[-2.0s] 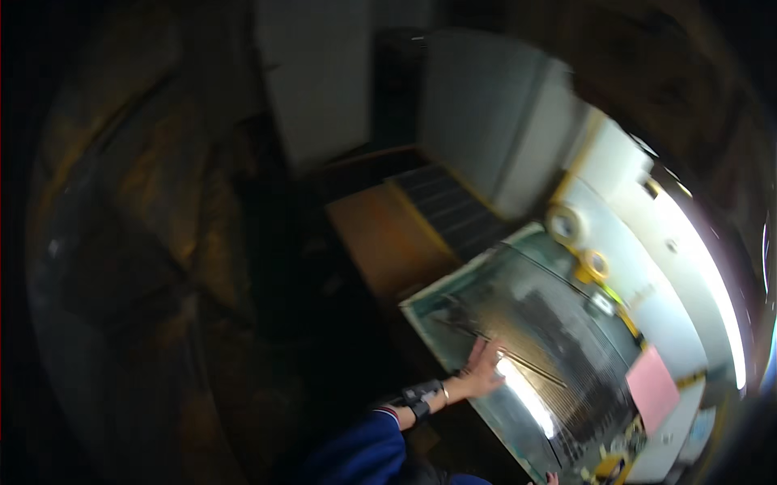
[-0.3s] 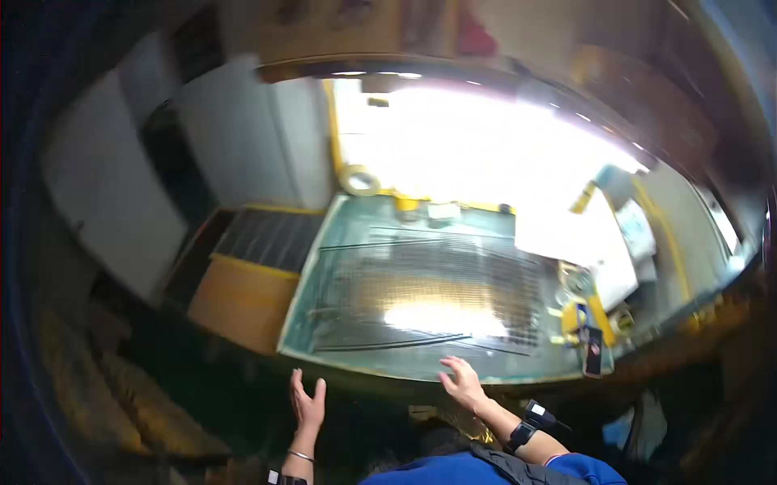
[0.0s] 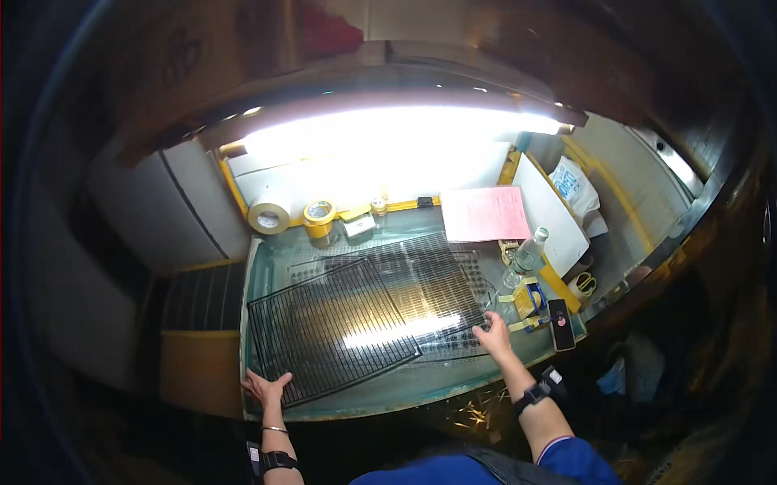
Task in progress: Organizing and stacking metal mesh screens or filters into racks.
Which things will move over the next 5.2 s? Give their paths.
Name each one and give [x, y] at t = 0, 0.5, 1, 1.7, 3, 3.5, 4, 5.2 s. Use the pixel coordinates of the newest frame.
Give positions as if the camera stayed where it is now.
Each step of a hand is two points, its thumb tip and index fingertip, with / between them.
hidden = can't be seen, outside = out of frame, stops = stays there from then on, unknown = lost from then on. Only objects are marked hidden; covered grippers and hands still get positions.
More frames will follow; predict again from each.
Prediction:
stack of black grid mesh sheets: [364, 318] [348, 331] [339, 331] [372, 339] [365, 338] [344, 340] [342, 344] [168, 431]
left hand: [286, 377]/[243, 370] [283, 394]/[249, 375] [268, 372]/[242, 360] [295, 363]/[268, 350] [277, 367]/[266, 361] [270, 381]/[265, 370] [270, 404]/[267, 399] [173, 484]/[172, 481]
right hand: [470, 329]/[486, 314] [453, 336]/[483, 306] [421, 370]/[434, 354] [466, 338]/[493, 330] [458, 355]/[465, 341] [433, 376]/[430, 365] [438, 340]/[436, 343] [227, 410]/[220, 396]

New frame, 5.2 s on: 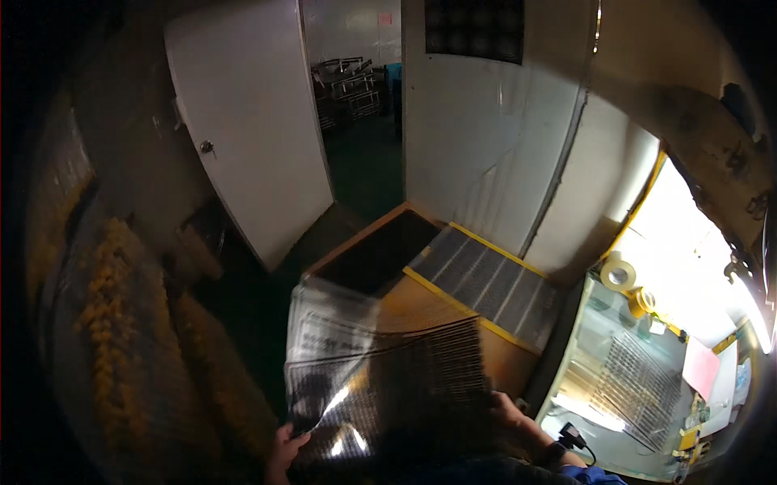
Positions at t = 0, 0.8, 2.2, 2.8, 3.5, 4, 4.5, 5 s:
stack of black grid mesh sheets: [388, 394] [268, 273] [361, 147] [402, 123] [414, 100] [437, 95] [459, 92] [471, 91]
left hand: [309, 434]/[304, 424] [217, 297]/[216, 293] [325, 145]/[327, 146] [372, 117]/[372, 117] [393, 94]/[393, 95] [417, 88]/[417, 89] [447, 81]/[447, 82] [463, 80]/[463, 81]
right hand: [481, 411]/[479, 392] [323, 282]/[327, 277] [375, 167]/[380, 167] [410, 135]/[415, 139] [423, 110]/[428, 112] [444, 103]/[448, 105] [462, 103]/[465, 105] [469, 100]/[471, 103]

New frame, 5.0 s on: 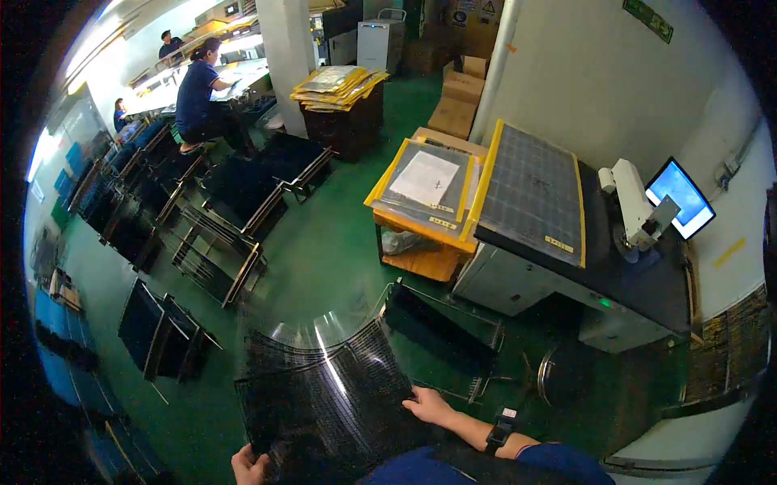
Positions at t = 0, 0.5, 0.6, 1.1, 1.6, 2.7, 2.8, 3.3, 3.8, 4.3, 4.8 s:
stack of black grid mesh sheets: [328, 406] [291, 339] [282, 325] [256, 248] [325, 212] [463, 166] [468, 180] [473, 201] [479, 202] [474, 192] [467, 190]
left hand: [266, 453]/[258, 445] [219, 379]/[214, 371] [212, 356]/[207, 348] [189, 261]/[191, 255] [249, 188]/[253, 184] [438, 111]/[447, 111] [447, 124]/[460, 126] [468, 143]/[477, 132] [445, 171]/[438, 182] [434, 174]/[439, 176] [435, 165]/[439, 167]
right hand: [404, 401]/[408, 392] [359, 348]/[365, 342] [350, 341]/[357, 336] [307, 288]/[320, 290] [374, 259]/[388, 258] [446, 214]/[455, 220] [448, 228]/[455, 237] [448, 242]/[454, 249] [439, 241]/[445, 249] [495, 237]/[510, 251] [492, 228]/[501, 239]

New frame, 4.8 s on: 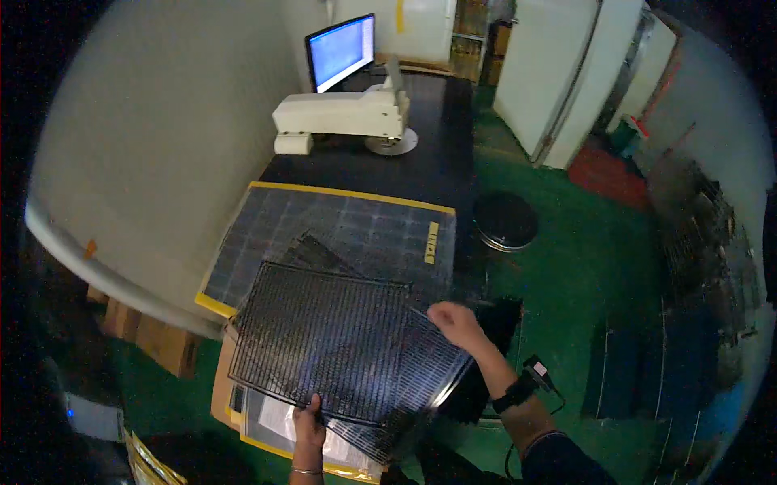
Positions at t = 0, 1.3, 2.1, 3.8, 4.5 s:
stack of black grid mesh sheets: [334, 346] [342, 353] hidden [358, 479] [358, 479]
clear patterned film sheet: [407, 364] [437, 286] [602, 484] outside [569, 422]
left hand: [318, 399]/[311, 391] [310, 387]/[307, 381] [561, 453]/[575, 420] [419, 446]/[425, 420] [293, 464]/[303, 390]
right hand: [431, 314]/[440, 300] [503, 313]/[499, 308] outside unknown

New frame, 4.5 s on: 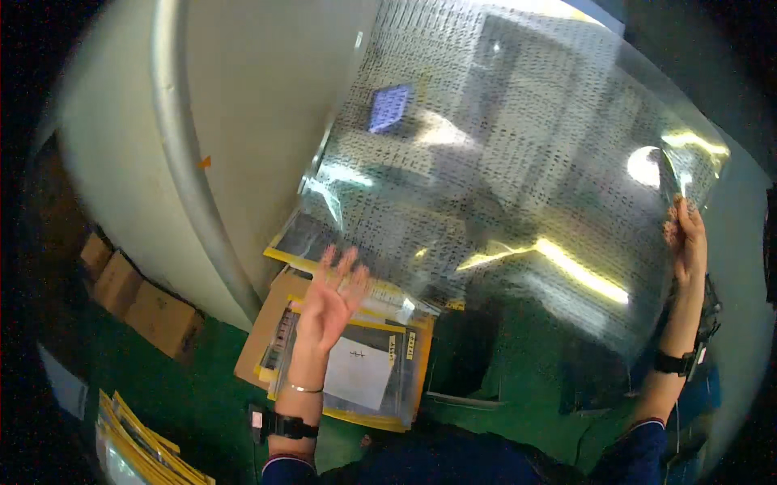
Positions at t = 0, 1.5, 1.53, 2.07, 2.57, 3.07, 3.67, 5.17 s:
clear patterned film sheet: [510, 170] [434, 173] [433, 172] [385, 168] [312, 342] [363, 430] outside hidden
left hand: [301, 299]/[327, 248] [252, 291]/[292, 259] [252, 292]/[293, 259] [239, 317]/[258, 260] [253, 404]/[242, 395] outside outside outside
right hand: [681, 203]/[673, 201] [671, 129]/[663, 128] [670, 128]/[662, 129] [636, 118]/[624, 118] [408, 277]/[405, 266] [337, 404]/[338, 408] [333, 480]/[322, 480] [265, 463]/[259, 460]

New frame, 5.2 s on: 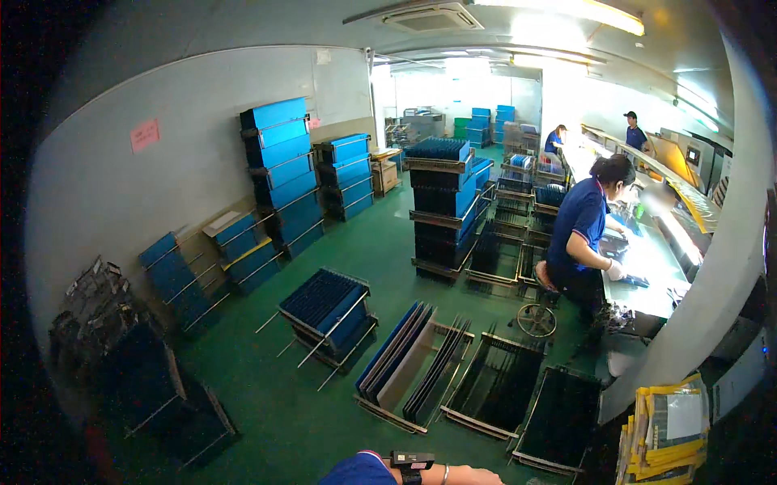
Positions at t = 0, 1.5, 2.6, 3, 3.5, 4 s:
clear patterned film sheet: hidden [617, 421] [545, 403] [558, 361] [555, 375] [562, 354]
left hand: outside [515, 422]/[525, 413] [464, 391]/[465, 381] [476, 361]/[479, 345] [470, 361]/[470, 348] [459, 355]/[458, 341]
right hand: outside [626, 476]/[626, 465] [588, 447]/[594, 438] [607, 443]/[611, 435] [629, 436]/[632, 427] [643, 419]/[655, 409]

